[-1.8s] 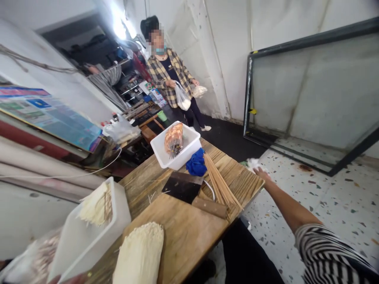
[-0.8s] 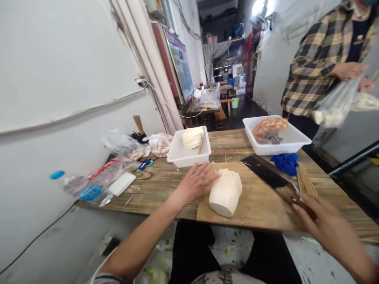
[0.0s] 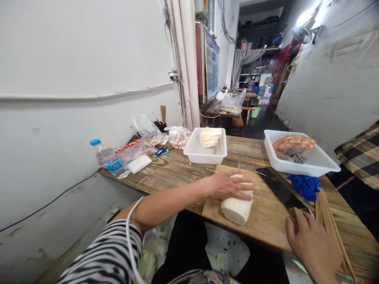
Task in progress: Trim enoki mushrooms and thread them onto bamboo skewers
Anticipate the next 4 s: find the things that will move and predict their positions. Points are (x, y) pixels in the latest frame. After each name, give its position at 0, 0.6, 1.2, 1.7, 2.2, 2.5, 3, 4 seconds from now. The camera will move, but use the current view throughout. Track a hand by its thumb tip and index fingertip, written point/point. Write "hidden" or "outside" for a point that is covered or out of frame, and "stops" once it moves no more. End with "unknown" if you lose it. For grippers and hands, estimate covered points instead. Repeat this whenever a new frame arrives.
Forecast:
large enoki mushroom bunch: (238, 200) (243, 199) (240, 198) (245, 184) (251, 186) (250, 184) (248, 183) (246, 182)
cleaver with wooden handle: (284, 192) (283, 192) (282, 188) (300, 209) (283, 216) (280, 214) (279, 212) (278, 218)
left hand: (232, 192)/(250, 201) (252, 217)/(243, 189) (263, 227)/(257, 184) (255, 200)/(262, 181) (268, 180)/(263, 170) (263, 192)/(268, 175) stops
right hand: (290, 217)/(296, 208) (292, 218)/(294, 209) (298, 217)/(296, 201) (319, 237)/(311, 248) (299, 237)/(290, 251) (297, 234)/(288, 249) (296, 232)/(287, 248) (285, 237)/(284, 256)

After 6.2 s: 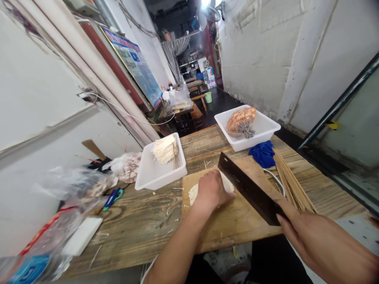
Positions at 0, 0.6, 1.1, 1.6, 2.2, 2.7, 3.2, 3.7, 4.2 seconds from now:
cleaver with wooden handle: (251, 191) (247, 188) (240, 181) (230, 173) (230, 174) (229, 174) (234, 180) (231, 176) (225, 171)
right hand: (279, 216)/(277, 220) (273, 212)/(269, 218) (263, 199)/(257, 200) (252, 193)/(245, 189) (249, 190)/(243, 189) (248, 192)/(242, 188) (251, 194)/(247, 194) (246, 195)/(243, 193) (229, 192)/(231, 186)

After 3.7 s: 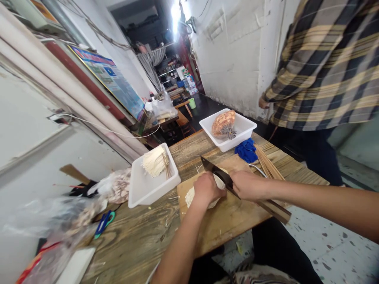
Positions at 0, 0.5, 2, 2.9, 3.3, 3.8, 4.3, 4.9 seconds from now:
cleaver with wooden handle: (220, 175) (215, 172) (225, 163) (231, 166) (231, 166) (231, 166) (231, 166) (227, 164)
enoki root end: hidden (231, 178) (231, 178) (233, 195) (313, 217) (337, 204) hidden hidden
left hand: (223, 192)/(212, 178) (224, 194)/(214, 178) (223, 204)/(214, 186) (222, 203)/(215, 189) (223, 202)/(214, 185) (222, 199)/(212, 183) (224, 201)/(214, 182) (223, 195)/(211, 178)
right hand: (235, 189)/(233, 188) (221, 190)/(223, 184) (229, 179)/(229, 172) (217, 192)/(216, 186) (257, 199)/(253, 192) (317, 190)/(311, 191) (337, 158)/(330, 159) (241, 176)/(236, 166)

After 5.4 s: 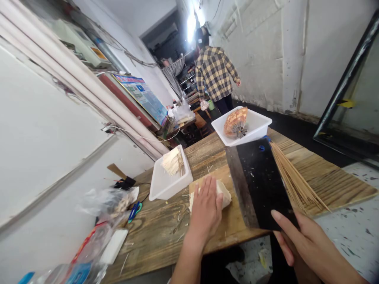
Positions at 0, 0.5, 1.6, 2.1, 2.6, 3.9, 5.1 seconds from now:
large enoki mushroom bunch: (211, 198) (209, 199) (208, 199) (208, 199) (208, 199) (207, 198) (203, 198)
cleaver with wooden handle: (261, 186) (250, 201) (253, 211) (254, 213) (255, 213) (249, 208) (228, 201)
left hand: (219, 195)/(215, 178) (224, 202)/(217, 182) (229, 203)/(217, 180) (228, 203)/(217, 181) (228, 203)/(217, 182) (230, 202)/(216, 180) (232, 199)/(213, 179)
right hand: (270, 212)/(275, 228) (263, 212)/(269, 228) (267, 219)/(274, 243) (267, 224)/(273, 244) (266, 220)/(273, 237) (261, 219)/(268, 241) (235, 212)/(245, 230)

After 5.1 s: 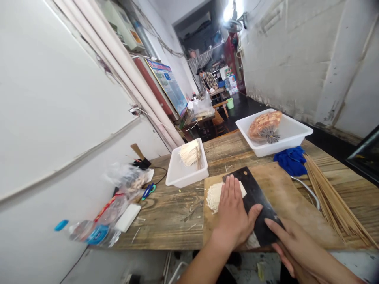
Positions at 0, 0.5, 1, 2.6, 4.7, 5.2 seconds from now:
large enoki mushroom bunch: (224, 196) (216, 198) (216, 198) (216, 198) (227, 194) (227, 195)
cleaver with wooden handle: (253, 207) (245, 201) hidden (273, 201) hidden (274, 210)
thin slice of enoki mushrooms: hidden (231, 192) (184, 192) (158, 217) stops
left hand: (259, 205)/(238, 180) (261, 207)/(236, 180) (222, 194)/(198, 166) (220, 187)/(214, 173) (250, 198)/(242, 176) (250, 197)/(241, 176)
right hand: (262, 220)/(268, 241) (252, 221)/(268, 253) unknown

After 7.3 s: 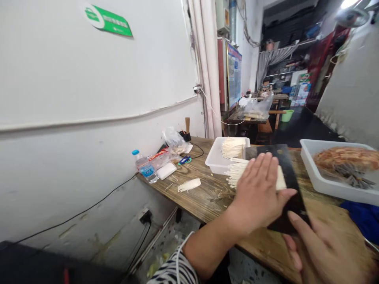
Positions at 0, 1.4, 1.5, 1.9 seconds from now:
large enoki mushroom bunch: hidden (269, 210) (269, 210) (262, 205)
cleaver with wooden handle: (281, 187) (341, 253) (346, 258) (337, 258)
thin slice of enoki mushrooms: (249, 174) (188, 187) stops
left hand: (297, 191)/(276, 159) (245, 185)/(241, 171) (278, 208)/(271, 187) (298, 223)/(290, 198)

